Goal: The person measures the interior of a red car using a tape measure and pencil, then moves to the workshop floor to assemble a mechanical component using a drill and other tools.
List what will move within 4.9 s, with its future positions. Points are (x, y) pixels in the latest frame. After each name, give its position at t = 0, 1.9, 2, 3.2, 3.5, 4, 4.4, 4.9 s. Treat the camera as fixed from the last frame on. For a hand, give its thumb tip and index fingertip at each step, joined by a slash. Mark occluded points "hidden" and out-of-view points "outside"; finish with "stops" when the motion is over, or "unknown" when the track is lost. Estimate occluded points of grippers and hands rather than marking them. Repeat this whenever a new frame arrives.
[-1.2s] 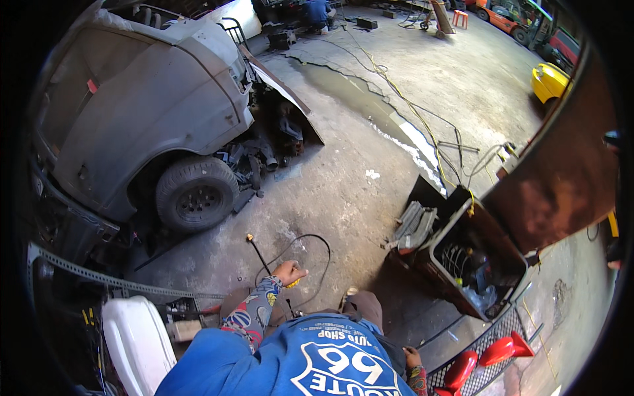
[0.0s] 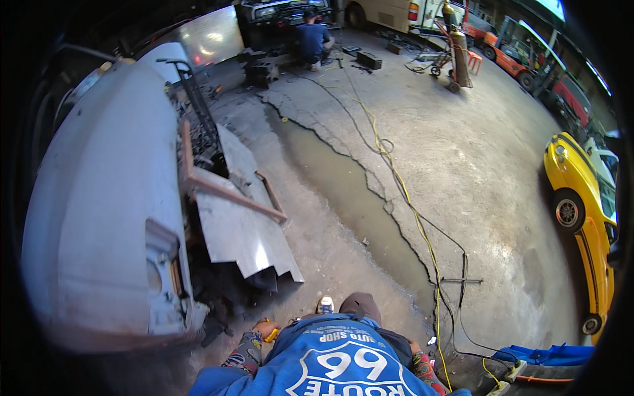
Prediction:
yellow tape measure: (271, 336) (235, 122) (234, 121) (206, 79) (204, 76) (197, 66) (199, 62) (202, 58)
left hand: (279, 326)/(278, 329) (239, 128)/(241, 131) (238, 128)/(239, 131) (208, 86)/(209, 86) (205, 82)/(206, 83) (198, 70)/(200, 71) (209, 65)/(212, 67) (199, 63)/(202, 62)
right hand: (397, 342)/(399, 341) (331, 107)/(332, 111) (322, 101)/(324, 104) (254, 60)/(256, 62) (224, 48)/(226, 49) (236, 50)/(237, 51) (210, 44)/(211, 45) (186, 62)/(185, 64)

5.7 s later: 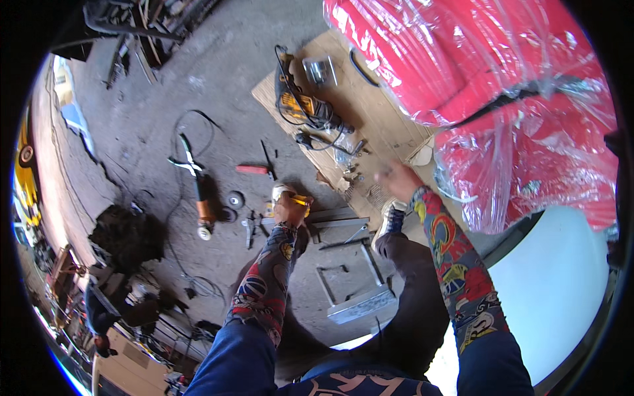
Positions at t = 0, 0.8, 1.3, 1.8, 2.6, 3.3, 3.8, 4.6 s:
yellow tape measure: (303, 207) (304, 183) (306, 190) stops
yellow pencil: (298, 201) (303, 166) stops
clear plastic blister package: (319, 71) (314, 66) (322, 109) (307, 195) (320, 220) (305, 213) (312, 197) hidden
silver and black drill chuck: (317, 70) (313, 68) (312, 110) (300, 204) (311, 241) (297, 226) (303, 231) (318, 256)
left hand: (310, 200)/(292, 196) (304, 180)/(289, 174) (316, 152)/(311, 145) (326, 190)/(295, 189) (330, 218)/(320, 214) (303, 202)/(282, 193) (314, 197)/(300, 184) (302, 236)/(314, 213)
right hand: (374, 176)/(380, 165) (308, 76)/(336, 48) (325, 100)/(319, 98) (315, 152)/(268, 173) (322, 175)/(295, 182) (300, 183)/(287, 189) (307, 176)/(291, 168) (332, 124)/(330, 106)

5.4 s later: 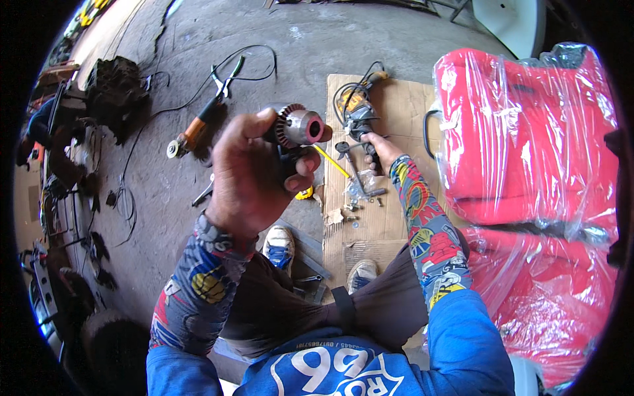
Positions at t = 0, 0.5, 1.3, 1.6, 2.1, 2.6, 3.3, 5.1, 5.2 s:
silver and black drill chuck: (297, 127) (318, 123) (320, 152) (317, 152) (296, 148) (312, 151) (348, 136) (336, 156) (334, 156)
yellow and black corded drill: (357, 109) (361, 147) (351, 142) (350, 140) (347, 137) (345, 135) (356, 109) (353, 136) (352, 136)
left hand: (260, 106)/(311, 114) (302, 106)/(328, 124) (309, 139)/(328, 140) (307, 138)/(326, 143) (290, 135)/(313, 139) (302, 139)/(324, 146) (320, 118)/(352, 137) (321, 140)/(339, 159) (321, 140)/(339, 160)
right hand: (362, 138)/(366, 150) (371, 178)/(391, 181) (331, 175)/(340, 150) (333, 171)/(341, 147) (332, 163)/(339, 140) (336, 162)/(332, 144) (345, 178)/(351, 155) (339, 163)/(345, 150) (338, 164)/(344, 150)

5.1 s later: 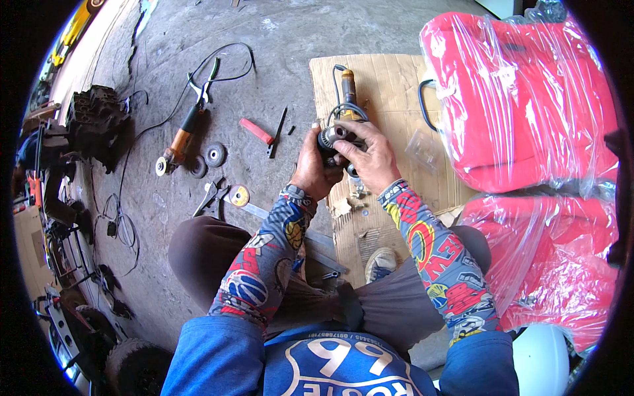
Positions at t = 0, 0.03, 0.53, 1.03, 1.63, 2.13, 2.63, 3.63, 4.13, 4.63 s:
silver and black drill chuck: (333, 138) (331, 138) (323, 135) (323, 136) (320, 136) (324, 139) (319, 139) (312, 136) stops
yellow and black corded drill: (349, 111) (348, 111) (346, 107) (345, 107) (345, 107) (341, 102) (341, 105) (340, 127) (345, 120) (341, 116)
left hand: (314, 123)/(337, 141) (314, 124)/(337, 142) (306, 123)/(329, 140) (308, 125)/(328, 142) (304, 123)/(328, 140) (308, 125)/(334, 139) (304, 124)/(329, 142) (297, 123)/(322, 138) (300, 124)/(326, 131) (298, 124)/(320, 136)
right hand: (338, 144)/(341, 130) (337, 145)/(341, 130) (329, 141)/(339, 123) (324, 144)/(332, 124) (328, 145)/(328, 121) (314, 150)/(338, 125) (311, 151)/(333, 132) (353, 183)/(333, 147) (338, 159)/(345, 125) (343, 156)/(336, 136)

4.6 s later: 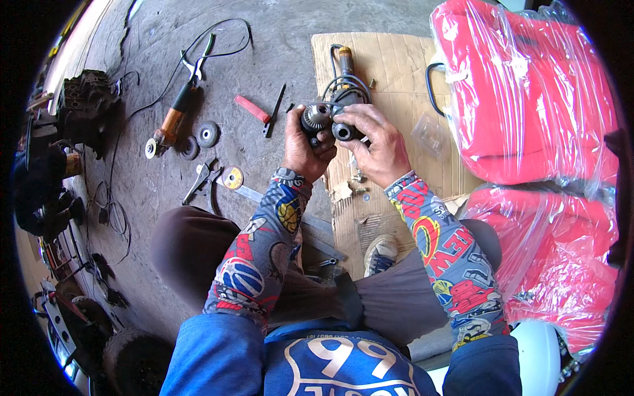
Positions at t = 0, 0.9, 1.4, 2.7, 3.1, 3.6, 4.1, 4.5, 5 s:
silver and black drill chuck: (317, 116) (298, 124) (306, 123) (311, 121) (327, 115) (359, 96) (420, 106) (409, 104) (405, 100)
yellow and black corded drill: (348, 97) (338, 100) (338, 98) (339, 95) (343, 95) (349, 106) (369, 106) stops
left hand: (299, 104)/(323, 118) (281, 103)/(299, 128) (291, 107)/(320, 117) (294, 108)/(324, 117) (305, 98)/(333, 123) (314, 105)/(349, 113) (403, 146)/(401, 115) (401, 146)/(408, 119) (361, 165)/(350, 164)
right hand: (348, 141)/(342, 118) (316, 141)/(305, 113) (315, 141)/(306, 111) (312, 134)/(317, 103) (324, 136)/(324, 98) (367, 101)/(365, 86) (429, 105)/(422, 100) (417, 104)/(414, 99) (412, 99)/(411, 94)

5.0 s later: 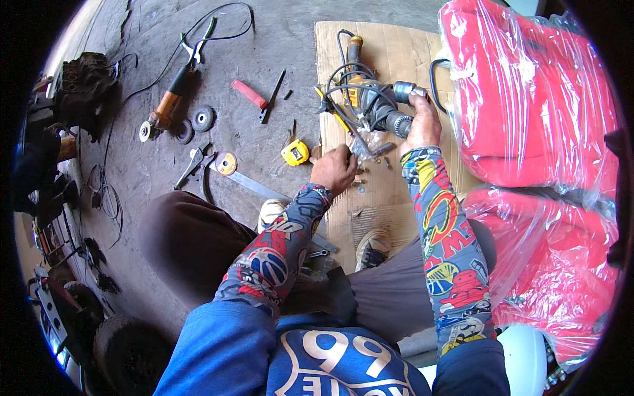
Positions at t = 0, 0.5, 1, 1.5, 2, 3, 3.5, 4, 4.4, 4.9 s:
silver and black drill chuck: (407, 93) (409, 96) (367, 82) (390, 126) (484, 203) hidden hidden hidden hidden hidden
yellow and black corded drill: (369, 97) (369, 98) (338, 92) (346, 91) (412, 189) (521, 274) (521, 256) (508, 232) (514, 215) (514, 222)
left hand: (358, 156)/(347, 154) (312, 159)/(298, 142) (353, 133)/(312, 123) (362, 124)/(333, 101) (401, 246)/(383, 195) (474, 316)/(498, 265) (471, 299)/(488, 244) (456, 280)/(469, 219) (456, 269)/(464, 209) (453, 277)/(466, 212)
right hand: (415, 93)/(413, 87) (418, 94)/(412, 87) (380, 82)/(365, 78) (383, 105)/(378, 95) (487, 183)/(487, 153) (557, 266)/(549, 247) (562, 244)/(550, 228) (564, 211)/(551, 200) (562, 185)/(548, 184) (560, 195)/(543, 189)

